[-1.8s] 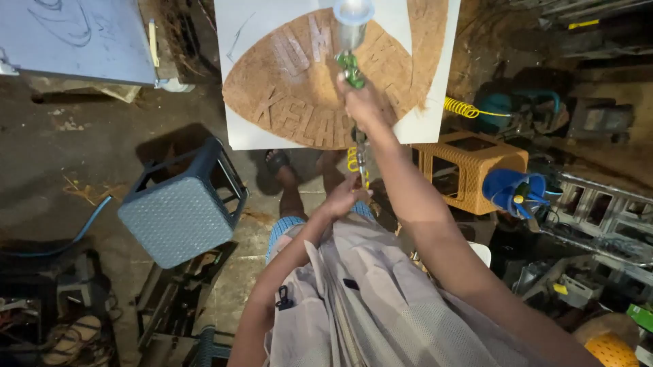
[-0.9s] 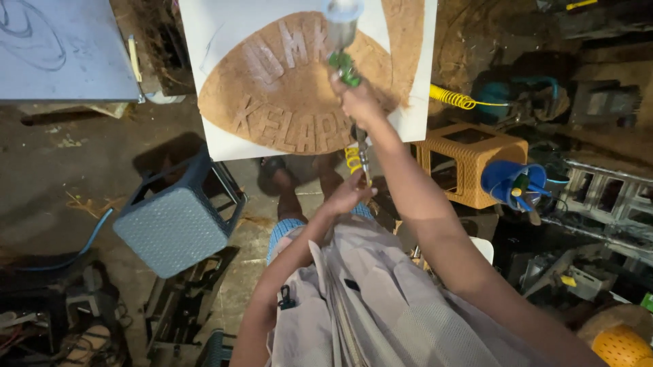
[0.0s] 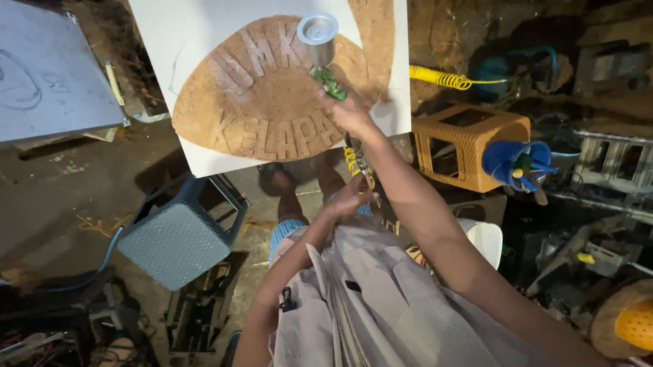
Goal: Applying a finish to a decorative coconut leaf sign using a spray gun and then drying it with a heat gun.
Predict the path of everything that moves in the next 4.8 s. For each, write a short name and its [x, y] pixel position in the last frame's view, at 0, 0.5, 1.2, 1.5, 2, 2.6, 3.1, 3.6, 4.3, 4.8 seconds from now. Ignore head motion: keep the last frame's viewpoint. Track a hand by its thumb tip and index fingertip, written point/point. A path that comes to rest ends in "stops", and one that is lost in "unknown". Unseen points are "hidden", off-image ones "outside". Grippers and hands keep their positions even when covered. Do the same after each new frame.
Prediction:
green spray gun with metal cup: [325, 76] [360, 66] [367, 78] [371, 92] [312, 134] [253, 138] [256, 131] [275, 159] [297, 166] [305, 149]
yellow coiled air hose: [352, 160] [356, 156] [363, 160] [352, 164] [357, 154] [407, 113] [323, 161] [336, 161] [355, 165] [361, 163]
left hand: [379, 195]/[371, 180] [379, 195]/[369, 173] [386, 200]/[377, 184] [383, 209]/[377, 196] [365, 224]/[364, 211] [332, 221]/[338, 206] [328, 220]/[332, 203] [352, 231]/[345, 209] [357, 242]/[353, 222] [357, 231]/[342, 209]
right hand: [313, 85]/[321, 90] [348, 77]/[350, 84] [358, 90]/[358, 98] [362, 102]/[362, 114] [305, 143]/[315, 148] [250, 150]/[247, 140] [246, 146]/[255, 134] [268, 172]/[283, 172] [293, 180]/[299, 172] [301, 158]/[305, 164]

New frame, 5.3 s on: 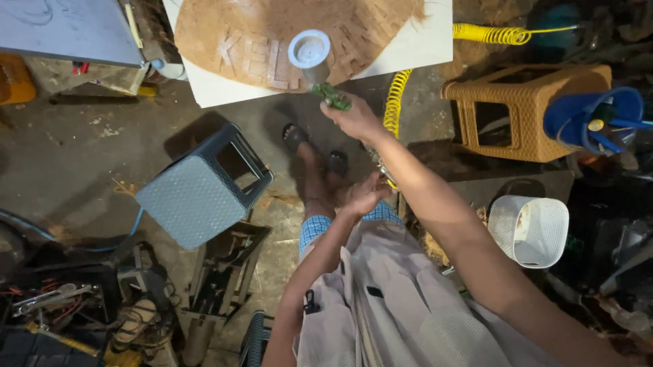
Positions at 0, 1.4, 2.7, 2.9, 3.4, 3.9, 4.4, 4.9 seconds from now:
green spray gun with metal cup: [326, 92] [359, 64] [364, 67] [370, 53] [387, 72] [376, 48] [375, 29] [390, 53]
yellow coiled air hose: [395, 102] [401, 78] [409, 83] [407, 77] [406, 81] [392, 119] [388, 99] [414, 127]
left hand: [394, 191]/[388, 175] [398, 185]/[395, 164] [408, 185]/[405, 164] [408, 174]/[394, 152] [426, 192]/[420, 173] [420, 170]/[415, 153] [420, 152]/[414, 140] [450, 163]/[444, 154]
right hand: [320, 105]/[328, 101] [349, 75]/[363, 91] [353, 78]/[366, 81] [360, 64]/[361, 59] [379, 85]/[385, 97] [372, 67]/[379, 71] [373, 46]/[381, 50] [383, 66]/[393, 65]

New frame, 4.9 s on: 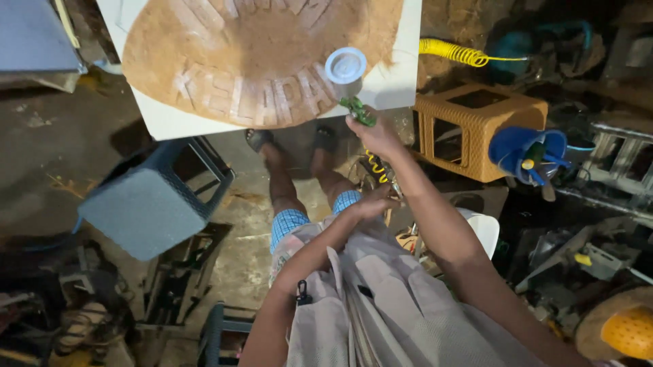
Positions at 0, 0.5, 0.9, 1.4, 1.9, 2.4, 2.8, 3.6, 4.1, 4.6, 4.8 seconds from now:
green spray gun with metal cup: [354, 106] [364, 91] [368, 95] [366, 90] [355, 68] [373, 80] [390, 82] [375, 56] [392, 44] [416, 148] [403, 177]
yellow coiled air hose: [373, 163] [389, 155] [386, 151] [385, 146] [383, 133] [382, 137] [397, 142] [395, 134] [394, 136] [431, 112] [425, 115]
left hand: [403, 203]/[399, 189] [415, 187]/[403, 168] [420, 189]/[408, 173] [423, 186]/[414, 171] [421, 171]/[412, 153] [430, 183]/[420, 165] [324, 204]/[317, 195] [304, 212]/[291, 196] [312, 220]/[309, 215] [294, 224]/[284, 218] [291, 224]/[284, 217]
right hand: [347, 119]/[357, 115] [358, 102]/[363, 100] [363, 108]/[370, 105] [360, 103]/[369, 105] [346, 83]/[353, 90] [365, 97]/[374, 89] [383, 104]/[390, 95] [371, 72]/[376, 76] [382, 58]/[391, 70] [403, 162]/[410, 154] [389, 193]/[399, 176]

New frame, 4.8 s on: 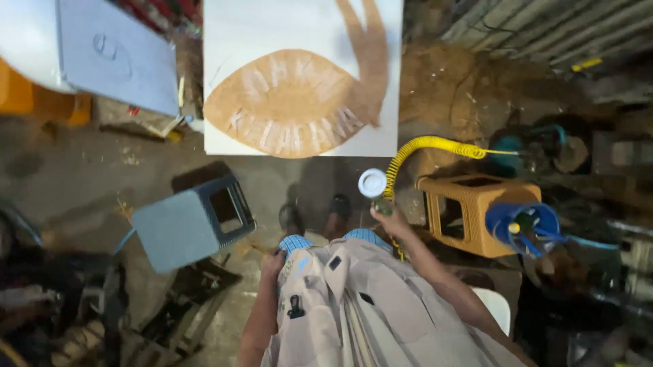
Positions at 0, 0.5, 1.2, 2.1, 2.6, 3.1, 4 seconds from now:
green spray gun with metal cup: [379, 201] [365, 228] [377, 214] outside outside outside hidden
yellow coiled air hose: [400, 159] [401, 180] [360, 236] [462, 74] [435, 45] [410, 19] [413, 18]
left hand: [288, 247]/[284, 243] [278, 238]/[272, 231] [237, 278]/[236, 287] [428, 150]/[427, 135] [394, 138]/[384, 126] [380, 149]/[368, 141] [377, 164]/[376, 149]
right hand: [363, 208]/[378, 204] [353, 236]/[363, 225] [362, 217]/[369, 207] outside unknown

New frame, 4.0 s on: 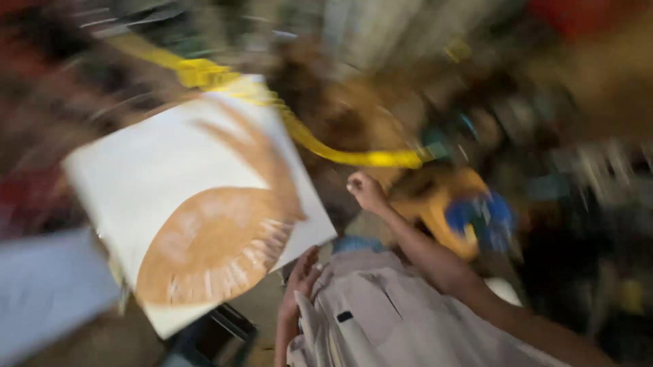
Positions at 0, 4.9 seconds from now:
left hand: [320, 268]/[314, 249] [348, 214]/[346, 216]
right hand: [348, 184]/[348, 180] outside

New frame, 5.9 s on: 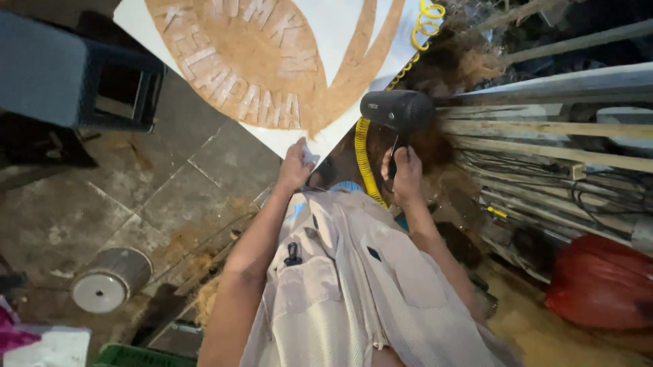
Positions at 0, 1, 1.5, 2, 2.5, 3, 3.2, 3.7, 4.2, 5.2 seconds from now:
black heat gun (hair dryer style): [400, 114] [360, 116] [337, 97] [324, 87] [307, 109] [322, 87] [328, 84] [336, 98] [335, 91] [327, 93]
left hand: [313, 163]/[302, 139] [312, 164]/[304, 140] [324, 174]/[309, 153] [334, 182]/[313, 159] [335, 177]/[316, 159] [331, 173]/[310, 152] [322, 164]/[301, 138] [324, 158]/[298, 132] [324, 157]/[299, 133] [321, 162]/[300, 137]
right hand: [401, 146]/[386, 159] [361, 147]/[368, 152] [351, 128]/[359, 131] [340, 119]/[350, 124] [327, 134]/[342, 134] [339, 116]/[350, 121] [342, 116]/[352, 123] [347, 129]/[354, 138] [346, 121]/[354, 131] [339, 126]/[347, 134]

